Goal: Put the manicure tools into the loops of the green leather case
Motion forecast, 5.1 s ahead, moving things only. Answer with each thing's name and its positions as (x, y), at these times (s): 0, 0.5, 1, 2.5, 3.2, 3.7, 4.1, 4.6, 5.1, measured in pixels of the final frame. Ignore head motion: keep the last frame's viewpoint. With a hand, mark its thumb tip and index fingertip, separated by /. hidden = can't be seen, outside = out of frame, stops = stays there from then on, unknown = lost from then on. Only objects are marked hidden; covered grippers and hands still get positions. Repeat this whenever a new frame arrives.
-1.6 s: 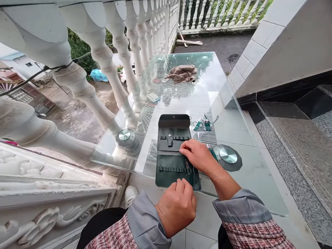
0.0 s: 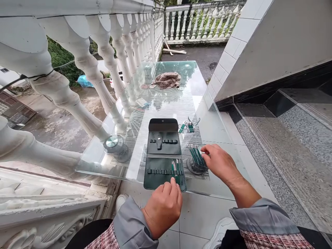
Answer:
green steel-tipped manicure tool: (201, 157) (202, 156) (207, 156) (178, 173) (170, 164) (169, 163) (170, 166) (173, 167) (174, 160)
left hand: (174, 194)/(178, 187) (175, 195)/(179, 187) (174, 194)/(179, 186) (178, 186)/(174, 199) (175, 201)/(176, 196) (175, 201)/(177, 197) (176, 200)/(177, 200) stops
right hand: (204, 154)/(201, 153) (206, 153)/(204, 152) (215, 156)/(210, 157) (178, 168)/(182, 172) (171, 156)/(173, 156) (169, 156)/(171, 156) (170, 161)/(171, 163) (175, 158)/(176, 163) (176, 148)/(175, 150)

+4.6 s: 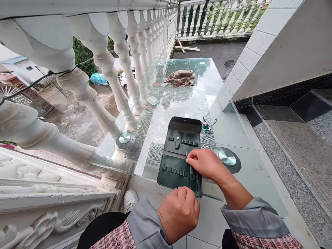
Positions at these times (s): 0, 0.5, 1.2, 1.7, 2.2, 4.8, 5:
green steel-tipped manicure tool: (188, 167) (188, 161) (188, 163) (186, 167) (186, 169) (185, 170) hidden
dark green tweezers: hidden hidden hidden hidden hidden (205, 150) (194, 161)
left hand: (190, 202)/(191, 202) (190, 202)/(191, 202) (184, 193)/(189, 181) (186, 193)/(189, 181) (187, 197)/(190, 184) (193, 214)/(195, 212) (184, 187)/(182, 176)
right hand: (190, 158)/(191, 164) (191, 148)/(189, 150) (192, 148)/(191, 153) (187, 154)/(189, 157) (187, 157)/(187, 161) (203, 154)/(200, 147) (190, 164)/(189, 161)

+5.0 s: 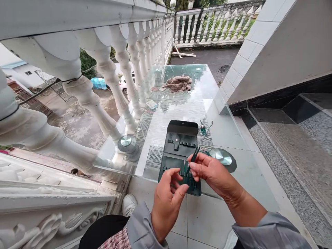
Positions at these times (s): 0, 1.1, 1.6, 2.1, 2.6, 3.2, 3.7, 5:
dark green tweezers: (192, 160) (168, 159) (165, 166) (165, 166) (165, 166) (165, 170) (167, 167) (169, 168)
left hand: (184, 184)/(182, 175) (183, 198)/(182, 186) (182, 201)/(182, 187) (183, 200)/(182, 186) (183, 200)/(182, 186) (174, 193)/(176, 187) (164, 182)/(163, 186) (160, 179)/(164, 185)
right hand: (189, 163)/(188, 161) (169, 149)/(172, 149) (163, 154)/(165, 159) (165, 157)/(163, 159) (165, 158)/(166, 160) (169, 158)/(168, 162) stops

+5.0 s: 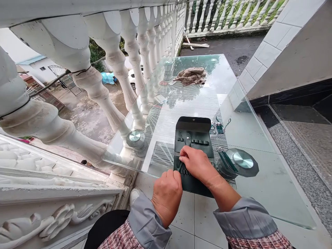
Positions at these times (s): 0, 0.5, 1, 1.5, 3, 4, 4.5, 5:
left hand: (171, 178)/(176, 185) (176, 182)/(180, 188) (182, 184)/(185, 187) (184, 183)/(186, 189) (222, 213)/(216, 219) (224, 217)/(217, 221) stops
right hand: (182, 157)/(182, 159) (179, 157)/(177, 160) (179, 159)/(177, 163) (183, 157)/(179, 155) (234, 155)/(231, 157) (237, 157)/(229, 154) (234, 155)/(227, 153) (232, 150)/(230, 153)

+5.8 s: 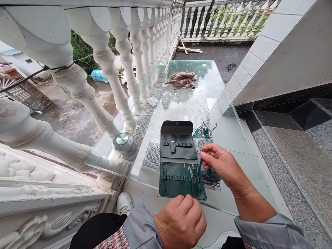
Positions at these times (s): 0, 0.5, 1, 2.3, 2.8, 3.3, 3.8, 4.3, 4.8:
slim green manicure pick: (200, 165) (185, 164) (184, 168) (184, 172) stops
thin dark green manicure tool: hidden hidden hidden (211, 160) (214, 154) (193, 156) (183, 160) (182, 166) (182, 171)
left hand: (200, 219)/(201, 211) (191, 210)/(194, 198) (190, 209)/(193, 197) stops
right hand: (200, 153)/(201, 152) (185, 155)/(185, 154) (184, 155)/(184, 159) (216, 162)/(218, 167) (217, 158)/(218, 160) (190, 160)/(191, 150) (182, 159)/(181, 150) (182, 162)/(179, 154) (184, 160)/(180, 162)

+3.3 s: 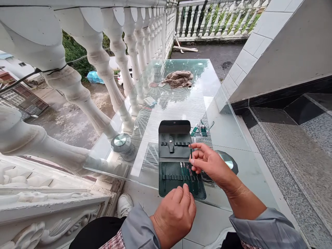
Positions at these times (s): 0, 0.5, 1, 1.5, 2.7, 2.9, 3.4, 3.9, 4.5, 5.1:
thin dark green manicure tool: (191, 155) (181, 160) (181, 166) (181, 170) (180, 175) stops
thin silver-tipped manicure tool: hidden hidden hidden hidden (210, 159) (211, 160) (211, 160) (197, 149) (180, 164) (178, 172)
right hand: (189, 159)/(189, 149) (180, 158)/(179, 150) (180, 161)/(178, 154) (182, 159)/(179, 161) (214, 159)/(214, 163) (215, 158)/(215, 162) (214, 158)/(215, 163) (198, 149)/(196, 143) (178, 156)/(175, 152) (177, 162)/(173, 165)

